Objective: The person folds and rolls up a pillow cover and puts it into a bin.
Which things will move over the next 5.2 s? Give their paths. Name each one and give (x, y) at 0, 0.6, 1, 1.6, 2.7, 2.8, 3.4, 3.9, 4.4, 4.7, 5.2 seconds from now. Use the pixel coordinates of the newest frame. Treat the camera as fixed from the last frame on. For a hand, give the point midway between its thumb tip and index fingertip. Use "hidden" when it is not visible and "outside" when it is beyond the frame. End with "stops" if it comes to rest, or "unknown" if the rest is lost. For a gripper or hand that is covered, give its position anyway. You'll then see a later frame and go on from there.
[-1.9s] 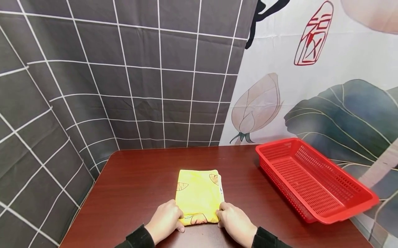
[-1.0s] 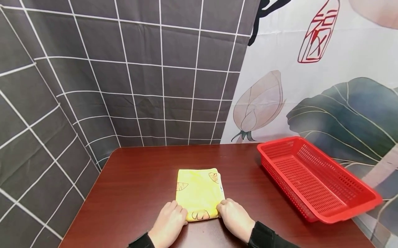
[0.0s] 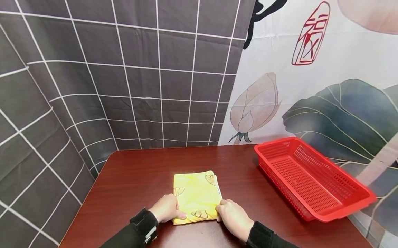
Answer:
yellow patterned pillow cover: (197, 197) (200, 198) (200, 198) (201, 197) (197, 199) (197, 199) (197, 199) (199, 201) stops
left hand: (183, 218) (182, 218) (183, 215) (185, 231) (184, 223) (184, 223) (185, 216) (185, 215) (187, 213) (190, 217) (186, 234)

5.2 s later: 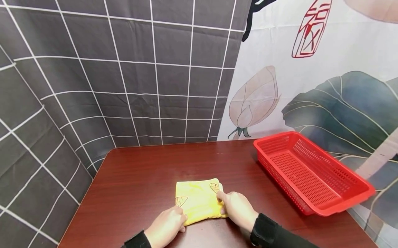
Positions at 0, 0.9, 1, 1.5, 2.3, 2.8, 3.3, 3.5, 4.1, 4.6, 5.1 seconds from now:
left hand: (186, 231) (183, 231) (184, 229) (186, 226) (184, 228) (185, 217) (183, 214) (181, 213) (183, 212) (184, 209) (183, 207)
right hand: (224, 209) (227, 217) (227, 217) (227, 217) (225, 214) (225, 214) (224, 213) (223, 212) (223, 213) (223, 210) (222, 204)

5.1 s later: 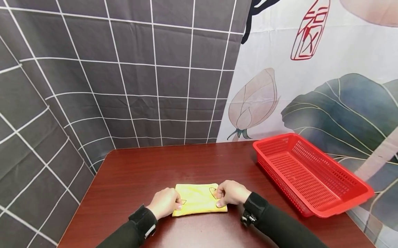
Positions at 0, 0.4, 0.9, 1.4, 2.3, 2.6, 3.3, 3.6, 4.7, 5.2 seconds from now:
left hand: (183, 209) (182, 209) (183, 210) (184, 217) (183, 218) (184, 214) (183, 209) stops

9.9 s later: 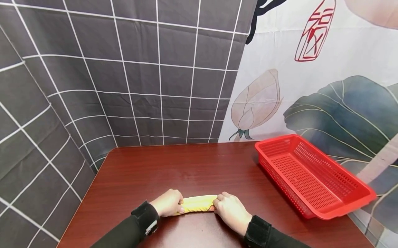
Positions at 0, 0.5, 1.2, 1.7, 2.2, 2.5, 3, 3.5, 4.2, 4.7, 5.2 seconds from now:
left hand: (183, 213) (180, 212) (180, 208) (185, 208) (184, 207) (186, 208) (188, 213) (187, 212) (185, 211) (185, 209) (186, 205)

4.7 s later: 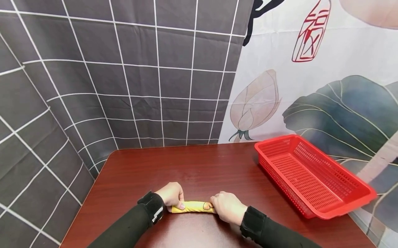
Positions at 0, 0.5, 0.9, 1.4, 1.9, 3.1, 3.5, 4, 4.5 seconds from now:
yellow patterned pillow cover: (197, 207) (198, 206) (200, 205) (199, 204) (199, 204) (195, 205) (198, 204) (204, 201) hidden
left hand: (185, 210) (186, 206) (192, 210) (191, 206) (191, 206) (188, 203) (185, 197) (177, 194) unknown
right hand: (218, 209) (219, 207) (218, 205) (214, 204) (210, 209) (208, 209) (211, 209) (210, 202) unknown

